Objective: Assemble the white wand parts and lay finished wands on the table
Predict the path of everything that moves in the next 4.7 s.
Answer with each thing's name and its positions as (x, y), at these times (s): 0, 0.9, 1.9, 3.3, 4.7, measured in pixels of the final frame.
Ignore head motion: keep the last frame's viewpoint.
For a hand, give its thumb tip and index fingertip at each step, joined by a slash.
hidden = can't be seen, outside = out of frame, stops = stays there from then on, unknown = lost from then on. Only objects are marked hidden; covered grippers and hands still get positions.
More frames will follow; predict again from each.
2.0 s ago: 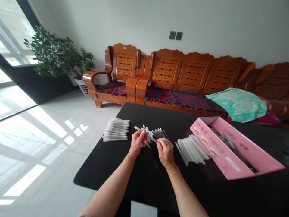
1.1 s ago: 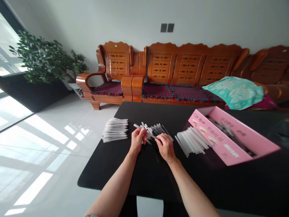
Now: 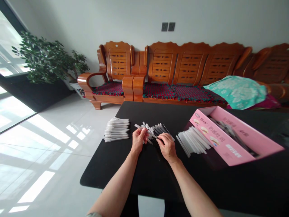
white wand tube: (145, 131) (138, 129) (135, 128) (149, 135) (188, 140)
left hand: (146, 128)/(147, 131) (141, 126)/(143, 129) (137, 126)/(140, 128) (151, 132)/(152, 134) (147, 132)/(146, 130)
right hand: (158, 138)/(157, 139) (158, 139)/(157, 139) (174, 135)/(172, 136) (154, 140)/(151, 142) (186, 136)/(185, 138)

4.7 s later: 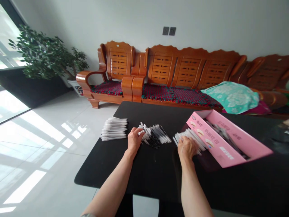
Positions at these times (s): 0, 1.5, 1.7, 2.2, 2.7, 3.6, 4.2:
white wand tube: hidden (117, 135) (117, 135) (131, 130) (151, 128) (142, 132) (142, 132)
left hand: (145, 132)/(144, 131) (126, 136)/(128, 134) (126, 135)/(128, 134) (142, 132)/(144, 131) (155, 140)/(161, 133) (142, 128)/(144, 132) (141, 128)/(143, 132)
right hand: (182, 138)/(181, 140) (176, 136)/(174, 136) (176, 136)/(174, 136) (164, 137)/(163, 137) (159, 139)/(157, 144) (153, 141)/(152, 143) (152, 141)/(153, 142)

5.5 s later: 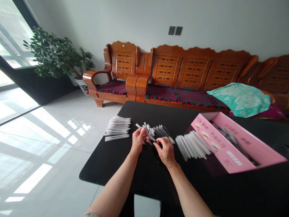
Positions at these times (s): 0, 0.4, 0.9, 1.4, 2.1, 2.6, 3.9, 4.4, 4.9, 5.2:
white wand tube: (145, 132) (145, 132) (137, 129) (144, 131) (134, 127) (152, 137) (151, 135) (153, 137) (158, 145) (159, 140)
left hand: (145, 128)/(147, 132) (145, 128)/(147, 132) (138, 126)/(140, 130) (144, 127)/(146, 131) (138, 125)/(141, 126) (149, 131)/(152, 130) (151, 132)/(152, 133) (152, 133)/(154, 134) (154, 135)/(156, 139) (143, 126)/(144, 128)
right hand: (155, 142)/(156, 142) (155, 142)/(155, 141) (162, 140)/(161, 141) (156, 140)/(155, 140) (169, 138)/(168, 140) (157, 142)/(154, 145) (154, 140)/(151, 141) (156, 141)/(153, 145) (158, 142)/(152, 148) (158, 142)/(155, 144)

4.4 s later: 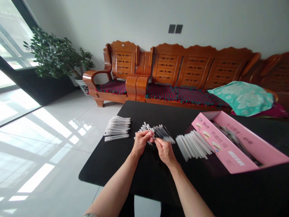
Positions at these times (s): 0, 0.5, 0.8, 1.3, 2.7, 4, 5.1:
white wand tube: (153, 137) (158, 145) (159, 140) (190, 142) hidden hidden hidden
white wand tube: (116, 138) (116, 138) (116, 138) (116, 138) (116, 141) (144, 134) (143, 133)
left hand: (152, 133)/(154, 134) (154, 135)/(156, 139) (142, 126)/(144, 128) (144, 130)/(141, 130) (125, 139)/(127, 138) (143, 128)/(146, 131) (142, 128)/(144, 132)
right hand: (155, 141)/(153, 145) (158, 143)/(152, 148) (157, 142)/(155, 144) (188, 140)/(188, 137) (180, 138)/(178, 139) (156, 142)/(156, 141) (156, 142)/(155, 142)

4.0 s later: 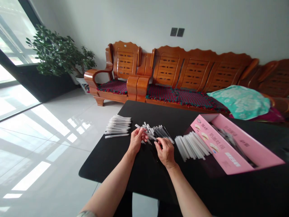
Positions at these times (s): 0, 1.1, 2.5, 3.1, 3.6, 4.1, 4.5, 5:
white wand tube: (145, 133) (145, 132) (145, 132) (144, 132) (137, 128) (138, 128) (130, 128) (148, 133)
left hand: (144, 128)/(146, 131) (143, 127)/(145, 131) (144, 127)/(145, 131) (144, 127)/(145, 131) (139, 126)/(140, 129) (140, 126)/(141, 129) (130, 124)/(133, 126) (146, 130)/(150, 131)
right hand: (157, 142)/(156, 140) (156, 141)/(155, 141) (156, 141)/(155, 142) (156, 141)/(155, 141) (158, 141)/(157, 144) (156, 141)/(156, 140) (163, 139)/(161, 140) (168, 138)/(165, 136)

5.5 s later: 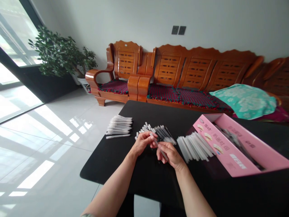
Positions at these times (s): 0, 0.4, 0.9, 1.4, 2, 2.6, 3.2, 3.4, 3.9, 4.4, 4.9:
white wand tube: (159, 147) (155, 141) (158, 146) (159, 149) (158, 147) (171, 139) (195, 145) hidden hidden hidden hidden
white wand tube: (118, 136) (118, 136) (118, 136) (118, 136) (118, 136) (118, 136) (118, 136) (118, 136) (117, 137) (118, 141) (152, 139)
left hand: (154, 136)/(157, 137) (153, 133)/(156, 137) (154, 134)/(157, 139) (154, 135)/(157, 140) (155, 136)/(157, 140) (148, 131)/(147, 129) (146, 132)/(144, 132) (145, 132)/(143, 131) (126, 134)/(128, 134) (130, 136)/(131, 136) (158, 138)/(161, 136)
right hand: (159, 144)/(155, 149) (158, 142)/(155, 148) (158, 143)/(153, 150) (157, 143)/(152, 150) (157, 142)/(151, 149) (171, 138)/(169, 135) (192, 140)/(192, 140) (181, 138)/(180, 139) (178, 138)/(179, 139) (177, 138)/(177, 139) (163, 141)/(161, 139)

